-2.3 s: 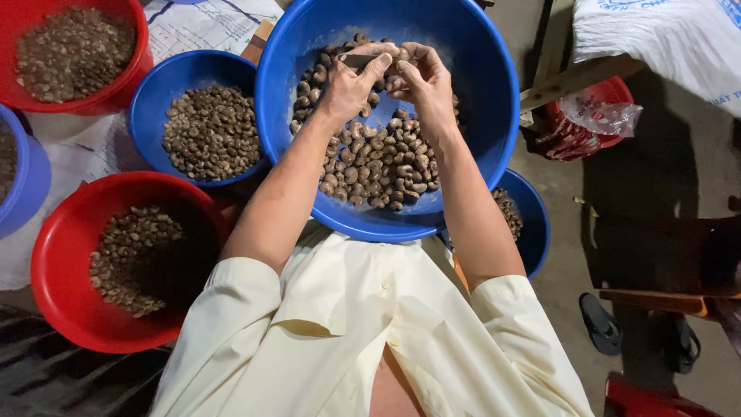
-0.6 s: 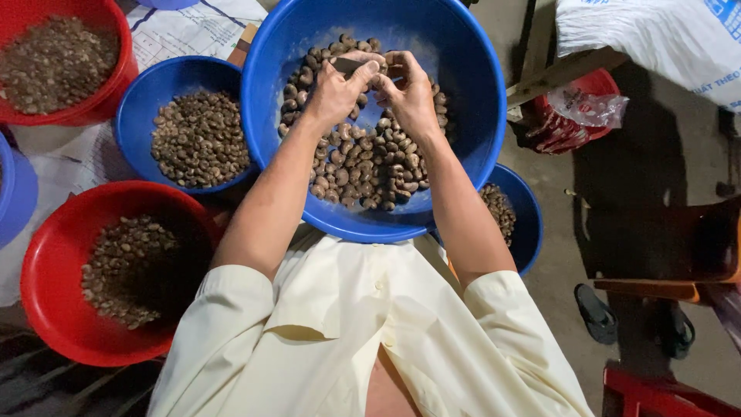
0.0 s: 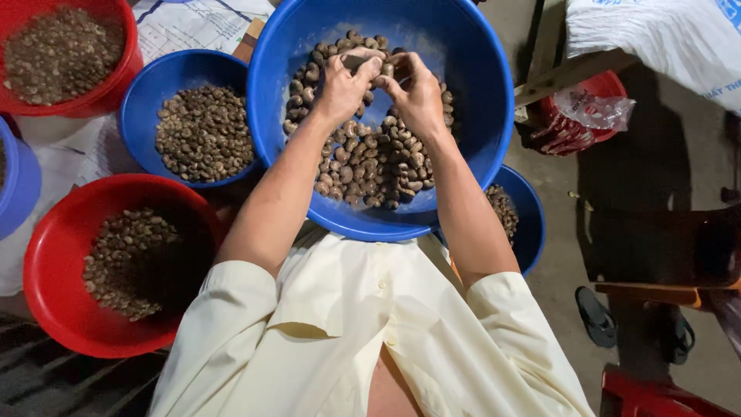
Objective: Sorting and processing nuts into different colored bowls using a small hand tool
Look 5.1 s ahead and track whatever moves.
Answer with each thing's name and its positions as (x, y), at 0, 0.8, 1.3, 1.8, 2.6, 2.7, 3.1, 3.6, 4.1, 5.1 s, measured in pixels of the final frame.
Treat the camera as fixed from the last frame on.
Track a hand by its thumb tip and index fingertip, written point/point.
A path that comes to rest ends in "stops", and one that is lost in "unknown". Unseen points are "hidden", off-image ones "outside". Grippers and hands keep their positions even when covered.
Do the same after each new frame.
brown cashew nut: (386, 70) (515, 193) hidden hidden hidden hidden hidden hidden hidden hidden
brown cashew nut: hidden hidden hidden hidden (392, 81) (386, 73) (388, 59) (388, 59) (384, 59) (382, 66)
right hand: (378, 75)/(389, 64) (506, 180)/(511, 182) (513, 90)/(519, 78) (393, 96)/(396, 80) (393, 82)/(396, 79) (384, 72)/(391, 72) (388, 57)/(391, 50) (385, 56)/(389, 51) (381, 62)/(385, 55) (378, 67)/(384, 52)

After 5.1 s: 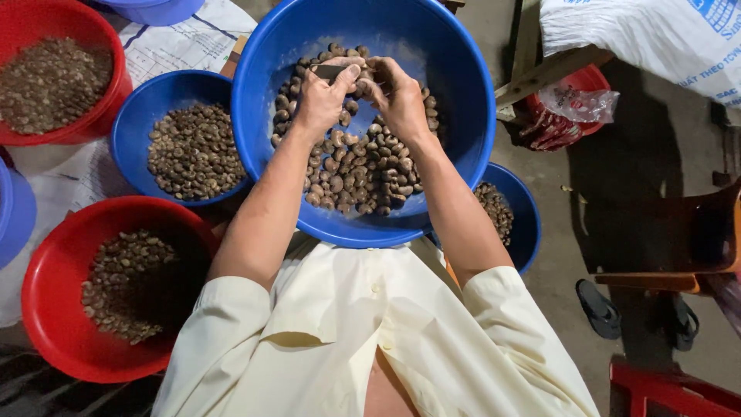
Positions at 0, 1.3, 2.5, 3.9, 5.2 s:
small dark knife: (332, 72) (330, 68) (346, 69) (346, 86) (336, 71)
brown cashew nut: (365, 79) (379, 65) hidden hidden hidden
left hand: (359, 67)/(364, 65) (358, 65)/(365, 60) (359, 68)/(364, 68) (360, 83)/(363, 75) (364, 66)/(368, 62)
right hand: (360, 80)/(366, 66) (378, 70)/(375, 65) (482, 99)/(481, 89) (368, 129)/(365, 119) (368, 82)/(368, 67)

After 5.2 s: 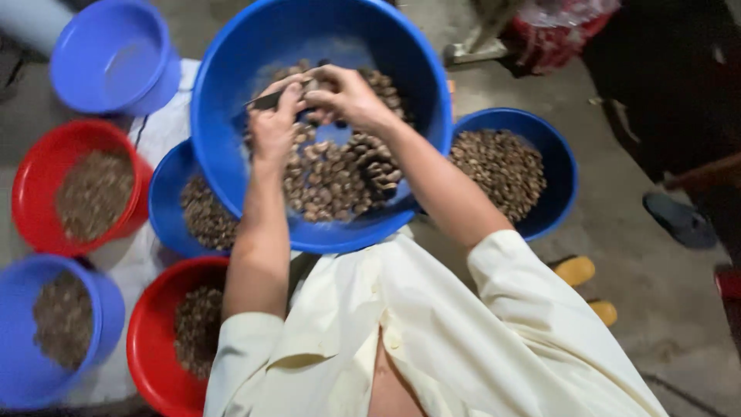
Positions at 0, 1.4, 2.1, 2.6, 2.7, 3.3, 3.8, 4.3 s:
brown cashew nut: (310, 86) (311, 89) (310, 82) (367, 45) (418, 54) hidden hidden hidden
left hand: (292, 85)/(296, 79) (301, 92)/(305, 83) (298, 88)/(304, 79) (280, 79)/(286, 73) (281, 79)/(288, 73) (290, 81)/(278, 67) (289, 85)/(292, 77) (293, 85)/(297, 77)
right hand: (303, 98)/(301, 82) (307, 100)/(305, 81) (308, 84)/(303, 86) (361, 59)/(359, 52) (414, 65)/(412, 54) (478, 118)/(481, 112) (325, 121)/(318, 98) (314, 104)/(319, 98)

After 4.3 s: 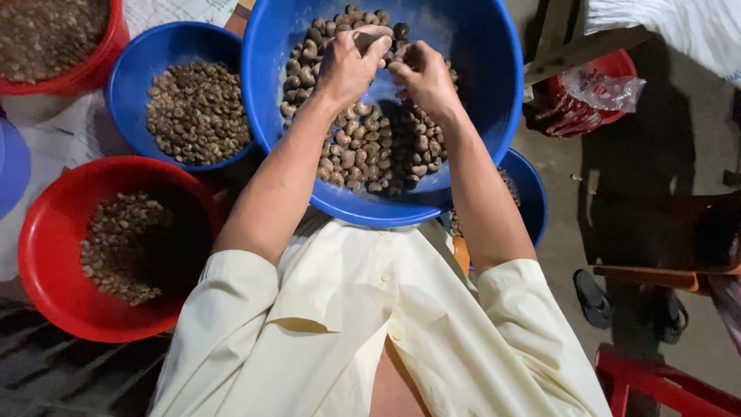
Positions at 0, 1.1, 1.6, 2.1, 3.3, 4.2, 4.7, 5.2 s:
brown cashew nut: (395, 60) (401, 51) (402, 44) (398, 47) (404, 43) (410, 40) stops
right hand: (391, 69)/(399, 65) (396, 52)/(398, 41) (401, 48)/(398, 36) (406, 45)/(398, 36) (394, 60)/(404, 40) (399, 56)/(409, 47) stops

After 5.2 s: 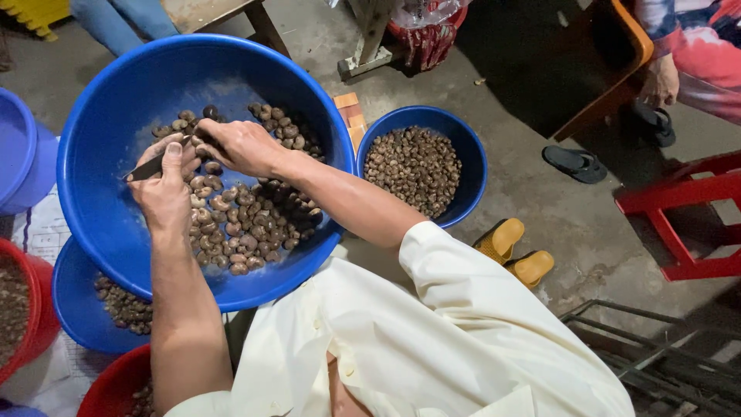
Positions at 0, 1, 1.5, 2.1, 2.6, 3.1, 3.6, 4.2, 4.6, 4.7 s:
small dark knife: (150, 167) (146, 166) (143, 163) (146, 166) (153, 166) (120, 168) (119, 174) (130, 170) (144, 166) (144, 164)
brown cashew nut: (199, 133) (195, 130) (192, 131) (262, 93) (416, 135) hidden hidden hidden hidden hidden
brown cashew nut: hidden hidden hidden hidden hidden hidden hidden (203, 153) (180, 131) (178, 133)
left hand: (176, 143)/(180, 138) (171, 141)/(177, 134) (168, 136)/(169, 129) (171, 142)/(175, 136) (182, 146)/(184, 141) (131, 142)/(131, 133) (122, 150)/(124, 138) (140, 144)/(139, 136) (164, 139)/(168, 132) (162, 140)/(168, 132)
right hand: (200, 148)/(205, 136) (194, 137)/(193, 128) (190, 138)/(189, 128) (257, 104)/(258, 89) (401, 129)/(412, 126) (241, 107)/(233, 92) (214, 205)/(192, 201) (205, 172)/(201, 160) (178, 137)/(178, 128) (175, 139)/(178, 131)

